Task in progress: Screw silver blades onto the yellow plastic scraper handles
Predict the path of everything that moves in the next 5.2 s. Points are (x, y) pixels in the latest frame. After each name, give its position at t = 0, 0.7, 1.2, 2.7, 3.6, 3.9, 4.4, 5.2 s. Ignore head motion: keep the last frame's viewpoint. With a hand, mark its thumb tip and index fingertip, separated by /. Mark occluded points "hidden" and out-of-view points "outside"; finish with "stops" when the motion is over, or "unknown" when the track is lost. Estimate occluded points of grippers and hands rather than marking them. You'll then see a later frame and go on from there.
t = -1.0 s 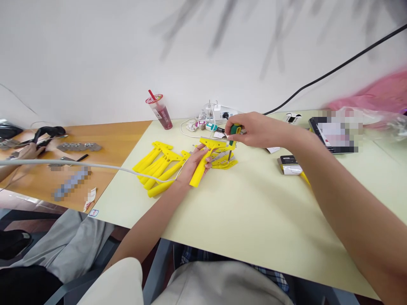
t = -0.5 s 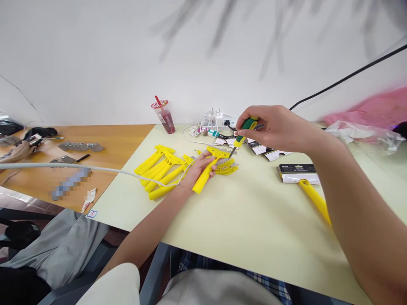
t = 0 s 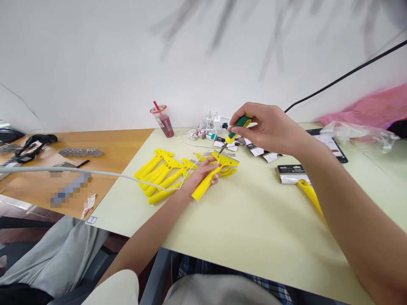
green and yellow screwdriver: (233, 133) (232, 135) (232, 135) (234, 142) (233, 145) (230, 141) stops
yellow plastic scraper: (211, 175) (210, 176) (210, 176) (221, 185) (219, 182) stops
left hand: (220, 164)/(216, 159) (220, 165)/(216, 160) (220, 165)/(215, 159) (234, 173)/(226, 168) (229, 171)/(222, 167) stops
right hand: (231, 130)/(231, 128) (230, 131)/(230, 132) (230, 131)/(230, 131) (223, 141)/(220, 138) (222, 145)/(227, 143) (227, 145)/(222, 141) (223, 143)/(221, 142) (221, 145)/(217, 137)

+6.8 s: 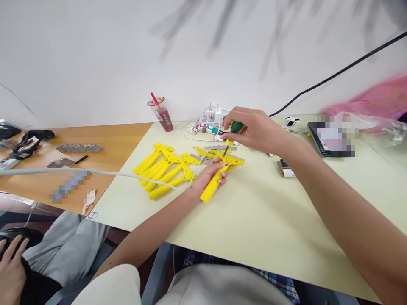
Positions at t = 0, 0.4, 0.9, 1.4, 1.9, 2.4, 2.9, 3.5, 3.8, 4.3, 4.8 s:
green and yellow screwdriver: (232, 136) (230, 136) (228, 135) (225, 135) (227, 123) (240, 126) (240, 128) (242, 123) (237, 121) (229, 128) (229, 128)
yellow plastic scraper: (218, 176) (217, 176) (217, 176) (215, 175) (211, 172) (207, 167) stops
left hand: (229, 164)/(223, 158) (229, 164)/(222, 158) (229, 163)/(219, 159) (226, 161)/(218, 157) (222, 157)/(214, 153) (212, 152)/(205, 149) (213, 152)/(207, 149) (215, 153)/(209, 150) (215, 153)/(209, 151) (215, 154)/(210, 152) (216, 154)/(213, 150)
right hand: (222, 137)/(224, 132) (221, 139)/(226, 133) (218, 142)/(222, 132) (226, 143)/(223, 130) (223, 130)/(225, 116) (236, 134)/(237, 123) (236, 136)/(237, 125) (238, 130)/(239, 118) (231, 131)/(233, 115) (226, 138)/(226, 125) (226, 138)/(225, 124)

